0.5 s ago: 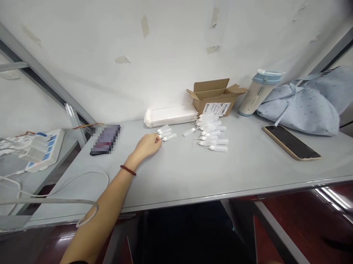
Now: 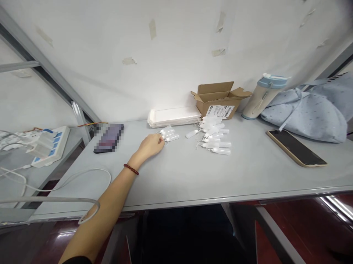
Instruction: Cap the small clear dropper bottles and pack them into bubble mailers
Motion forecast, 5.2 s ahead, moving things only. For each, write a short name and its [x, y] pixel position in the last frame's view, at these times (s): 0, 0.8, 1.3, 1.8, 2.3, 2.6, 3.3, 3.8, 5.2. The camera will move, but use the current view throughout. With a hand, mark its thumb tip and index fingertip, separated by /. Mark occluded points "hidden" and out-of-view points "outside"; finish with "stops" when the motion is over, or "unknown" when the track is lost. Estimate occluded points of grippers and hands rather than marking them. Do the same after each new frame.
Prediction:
small clear dropper bottle: [191, 134] [189, 134] [188, 129] [188, 126] [188, 130] [187, 132] [187, 132] [186, 133] [184, 134]
left hand: [162, 142]/[162, 145] [161, 141]/[160, 146] [161, 135]/[161, 135] [172, 129]/[177, 136] [177, 135]/[177, 141] [177, 136]/[178, 140] [176, 136]/[178, 140] [177, 137]/[178, 142] [173, 137]/[176, 142]

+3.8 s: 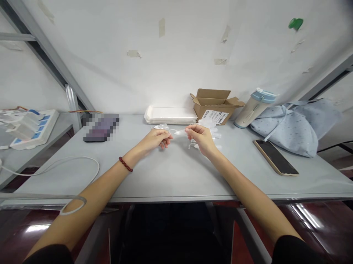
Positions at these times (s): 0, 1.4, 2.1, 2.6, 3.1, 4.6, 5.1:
small clear dropper bottle: [181, 133] [179, 133] [179, 135] [180, 136] [180, 137] [176, 138] [167, 139]
left hand: [172, 135]/[172, 140] [169, 135]/[170, 140] [171, 138]/[172, 143] [172, 138]/[172, 144] [172, 139]/[171, 146] [172, 140]/[168, 144] [160, 140]/[156, 143]
right hand: [186, 129]/[186, 130] [182, 131]/[183, 133] [183, 133]/[180, 135] [183, 133]/[180, 136] [182, 135]/[179, 137] [179, 137]/[177, 136] [197, 138]/[189, 138]

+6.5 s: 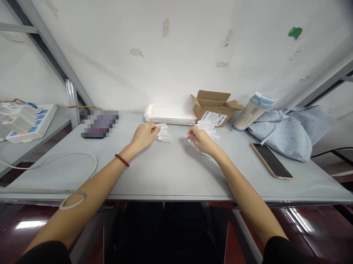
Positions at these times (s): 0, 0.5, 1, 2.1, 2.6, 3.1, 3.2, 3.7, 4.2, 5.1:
small clear dropper bottle: [192, 137] [187, 136] [181, 141] [181, 135] [180, 136] [180, 136] [180, 136] [179, 138] stops
left hand: [160, 127]/[155, 136] [173, 137]/[173, 141] [174, 142]/[171, 145] [175, 135]/[172, 139] [175, 135]/[172, 139] [175, 135]/[170, 140] [175, 135]/[170, 140] [175, 137]/[171, 142] [176, 137]/[172, 143] [176, 141]/[172, 145]
right hand: [191, 136]/[189, 137] [185, 137]/[184, 138] [177, 142]/[178, 142] [182, 132]/[184, 136] [181, 132]/[183, 137] [181, 134]/[182, 138] [181, 134]/[181, 138] stops

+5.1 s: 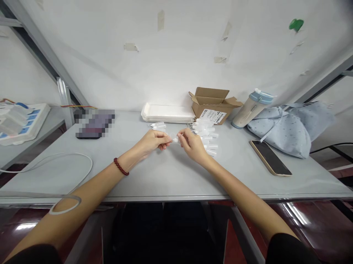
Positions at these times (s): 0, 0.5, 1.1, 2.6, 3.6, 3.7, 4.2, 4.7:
small clear dropper bottle: [177, 139] [177, 137] [177, 138] [158, 127] hidden hidden hidden hidden
small clear dropper bottle: hidden hidden hidden [200, 124] [181, 131] stops
left hand: [174, 140]/[170, 144] [173, 137]/[169, 141] [171, 133]/[170, 140] [150, 125]/[152, 125] [171, 135]/[169, 138] stops
right hand: [178, 135]/[178, 138] [179, 131]/[180, 135] [179, 133]/[180, 137] [204, 124]/[199, 120] [185, 125]/[185, 131] stops

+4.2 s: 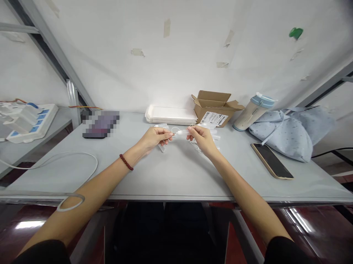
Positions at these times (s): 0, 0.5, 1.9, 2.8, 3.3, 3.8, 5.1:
small clear dropper bottle: [184, 133] [183, 132] [181, 136] [183, 132] [181, 136] [168, 127] [162, 130]
left hand: [175, 134]/[172, 139] [175, 134]/[174, 138] [175, 138]/[174, 141] [176, 137]/[176, 136] [175, 138]/[173, 141] [161, 126]/[160, 129] [152, 128]/[154, 123]
right hand: [187, 127]/[187, 134] [188, 126]/[187, 134] [185, 131]/[183, 138] [186, 128]/[185, 136] [184, 131]/[186, 141] [194, 127]/[193, 126] [201, 129]/[201, 125]

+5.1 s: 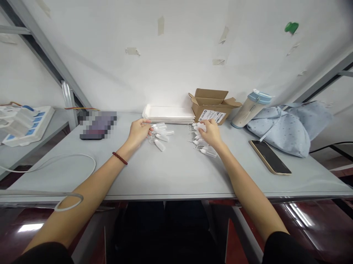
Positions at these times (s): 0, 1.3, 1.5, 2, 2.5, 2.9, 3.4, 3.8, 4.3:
small clear dropper bottle: [201, 127] [185, 131] [185, 132] [184, 133] [184, 133] [184, 134] [183, 135] stops
left hand: [150, 128]/[152, 123] [176, 137]/[174, 139] [175, 137]/[173, 142] [176, 137]/[174, 144] [177, 137]/[174, 145] [177, 139]/[174, 146] [177, 139]/[174, 145] [176, 137]/[174, 141] [174, 138]/[172, 141]
right hand: [200, 128]/[199, 123] [190, 121]/[192, 128] [190, 121]/[193, 129] [189, 121]/[192, 130] [188, 123]/[191, 131] [188, 123]/[191, 131] [184, 125]/[190, 133] [182, 128]/[184, 128] [182, 130]/[184, 131]

